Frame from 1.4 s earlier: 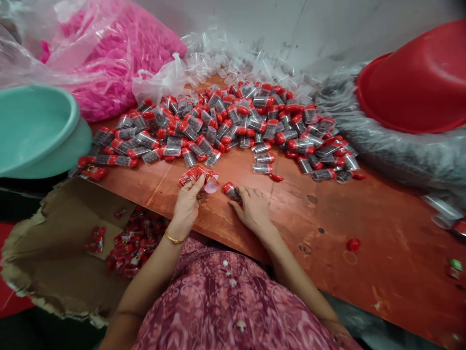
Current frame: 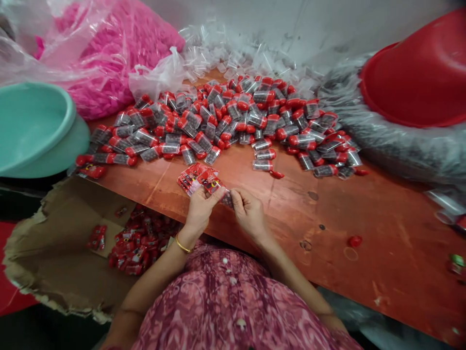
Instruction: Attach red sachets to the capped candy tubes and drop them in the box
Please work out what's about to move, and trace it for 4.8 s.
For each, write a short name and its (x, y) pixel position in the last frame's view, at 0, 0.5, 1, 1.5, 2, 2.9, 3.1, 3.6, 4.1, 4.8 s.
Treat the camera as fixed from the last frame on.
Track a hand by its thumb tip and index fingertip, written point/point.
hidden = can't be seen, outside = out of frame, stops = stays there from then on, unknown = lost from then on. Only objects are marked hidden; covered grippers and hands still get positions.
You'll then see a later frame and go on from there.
red-capped candy tube: (226, 197) (224, 194) (220, 193) (219, 192) (217, 193) (110, 222) hidden hidden hidden hidden
red printed sachet: (213, 185) (213, 183) (208, 182) (211, 179) (210, 183) (110, 225) hidden hidden hidden hidden
red-capped candy tube: (263, 165) (263, 165) (263, 165) (263, 165) (263, 165) (261, 165) (247, 171) (247, 183) stops
red printed sachet: hidden hidden hidden hidden hidden hidden hidden (205, 172) (206, 173) (215, 179)
left hand: (225, 187)/(220, 187) (226, 187)/(228, 187) (221, 185)/(223, 185) (224, 184)/(229, 184) (218, 186)/(224, 189) (128, 222)/(124, 229) (119, 224)/(111, 219) (201, 188)/(201, 176) (208, 175)/(210, 180) (215, 179)/(212, 190)
right hand: (232, 192)/(227, 200) (230, 192)/(231, 194) (226, 195)/(228, 194) (227, 196)/(229, 195) (226, 194)/(225, 193) (251, 167)/(257, 163) (235, 185)/(236, 181) (213, 172)/(215, 174) (212, 177)/(214, 172) (237, 175)/(237, 172)

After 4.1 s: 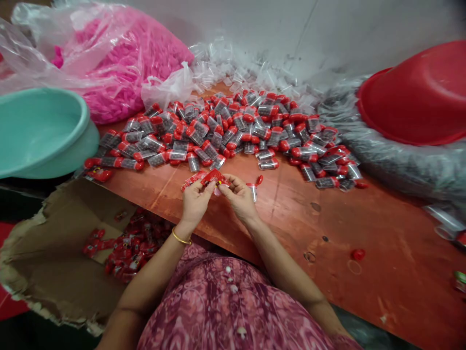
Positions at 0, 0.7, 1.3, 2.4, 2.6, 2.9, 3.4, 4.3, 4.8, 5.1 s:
red-capped candy tube: (252, 192) (253, 190) (251, 187) (254, 189) (260, 189) (267, 197) (262, 197) (254, 198) (252, 197) (245, 203)
red printed sachet: (213, 180) (221, 187) (246, 207) (237, 199) (237, 199) (243, 202) (258, 220) (249, 223) (241, 219) (248, 222)
left hand: (215, 182)/(217, 187) (222, 186)/(218, 197) (249, 204)/(249, 204) (239, 196)/(237, 197) (240, 197)/(238, 199) (246, 201)/(246, 202) (262, 217)/(263, 216) (254, 218)/(253, 216) (245, 214)/(244, 210) (250, 217)/(252, 216)
right hand: (219, 184)/(221, 180) (243, 183)/(243, 180) (249, 184)/(249, 177) (249, 187)/(248, 184) (255, 189)/(254, 185) (259, 195)/(266, 191) unknown

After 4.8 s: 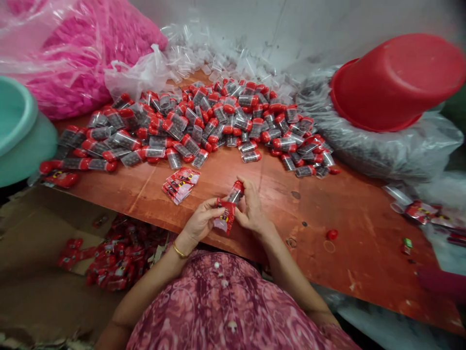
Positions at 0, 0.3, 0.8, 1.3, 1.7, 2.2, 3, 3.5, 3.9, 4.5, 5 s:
red-capped candy tube: (235, 193) (229, 198) (233, 206) (229, 198) (234, 206) (232, 209) (230, 213) (228, 211) (227, 209) (224, 206) (243, 215)
red printed sachet: (224, 216) (231, 219) (237, 221) (225, 204) hidden hidden hidden hidden hidden hidden (214, 208)
left hand: (228, 211)/(227, 207) (233, 213)/(235, 212) (234, 217)/(234, 226) (226, 200)/(227, 201) (229, 216)/(236, 213) (223, 215)/(229, 223) (227, 218)/(237, 216) (220, 223)/(233, 209) (222, 225)/(234, 209) (223, 217)/(224, 224) (219, 203)/(215, 206)
right hand: (228, 206)/(235, 178) (224, 211)/(223, 185) (233, 205)/(228, 201) (216, 214)/(220, 189) (250, 181)/(226, 186) (219, 192)/(214, 198) (218, 187)/(219, 203) (212, 194)/(213, 204) (210, 199)/(216, 207) (223, 210)/(223, 204) (248, 213)/(242, 214)

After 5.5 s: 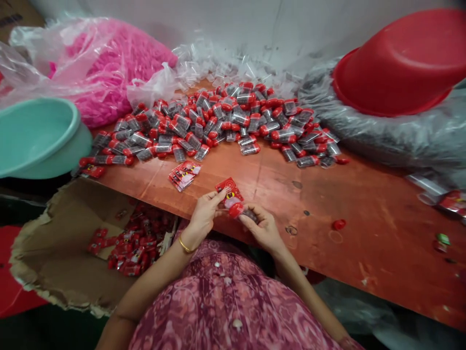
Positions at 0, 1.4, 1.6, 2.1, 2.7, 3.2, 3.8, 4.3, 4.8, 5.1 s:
red-capped candy tube: (243, 212) (241, 192) (242, 188) (233, 179) (222, 177) (212, 178) (100, 238) hidden hidden hidden
red printed sachet: (229, 193) (222, 180) (226, 176) (220, 169) (213, 164) (204, 173) (101, 240) hidden hidden hidden
red-capped candy tube: (250, 149) (250, 149) (250, 149) (250, 149) (250, 149) (250, 149) (245, 154) (226, 164) stops
left hand: (232, 189)/(229, 195) (234, 181)/(229, 183) (236, 182)/(229, 179) (231, 174)/(228, 177) (223, 167)/(227, 173) (215, 170)/(216, 173) (111, 233)/(105, 240) (198, 170)/(197, 165) (204, 171)/(205, 163) (205, 168)/(207, 175)
right hand: (239, 215)/(240, 212) (235, 192)/(237, 195) (236, 185)/(237, 190) (231, 180)/(231, 184) (226, 179)/(227, 185) (214, 184)/(218, 184) (242, 158)/(246, 152) (229, 186)/(228, 185) (206, 162)/(207, 170) (213, 163)/(214, 175)

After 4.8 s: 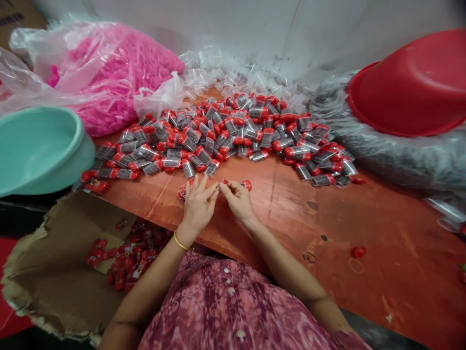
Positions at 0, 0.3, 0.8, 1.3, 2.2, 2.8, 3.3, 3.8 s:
red-capped candy tube: (243, 186) (243, 186) (243, 186) (255, 202) (248, 215) (246, 213) (241, 206) (236, 205)
red printed sachet: (218, 189) (220, 186) (213, 191) (217, 194) (224, 198) (228, 198) (224, 191) (222, 190)
left hand: (217, 191)/(218, 181) (220, 191)/(220, 195) (216, 189)/(211, 192) (220, 188)/(217, 191) (225, 192)/(224, 198) (235, 196)/(232, 201) (238, 200)/(230, 196) (237, 198)/(231, 196)
right hand: (221, 183)/(220, 190) (229, 186)/(228, 197) (224, 187)/(220, 190) (247, 207)/(255, 194) (244, 223)/(238, 212) (240, 220)/(236, 212) (236, 210)/(237, 201) (235, 210)/(235, 208)

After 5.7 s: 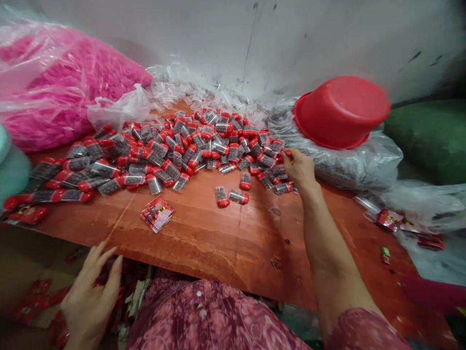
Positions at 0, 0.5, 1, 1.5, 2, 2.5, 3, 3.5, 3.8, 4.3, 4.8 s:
red-capped candy tube: (288, 156) (207, 227) (191, 237) (190, 237) (199, 234) (191, 244) stops
red printed sachet: hidden hidden hidden hidden hidden (165, 212) (162, 210) (173, 207) (182, 207) (183, 210) (176, 211)
left hand: (123, 263)/(118, 245) (210, 230)/(213, 224) (205, 235)/(213, 227) (208, 233)/(211, 225) (209, 233)/(211, 221) (168, 215)/(168, 205) (164, 211)/(165, 205) (174, 209)/(178, 203) (179, 211)/(183, 203) (187, 211)/(188, 219) (176, 208)/(176, 212)
right hand: (284, 155)/(282, 153) (210, 220)/(208, 219) (190, 213)/(189, 217) (208, 214)/(198, 210) (200, 204)/(193, 203) (206, 209)/(208, 209) (172, 213)/(174, 211) (172, 205)/(179, 209) (180, 207)/(185, 208) (190, 210)/(192, 216) (210, 211)/(206, 213)

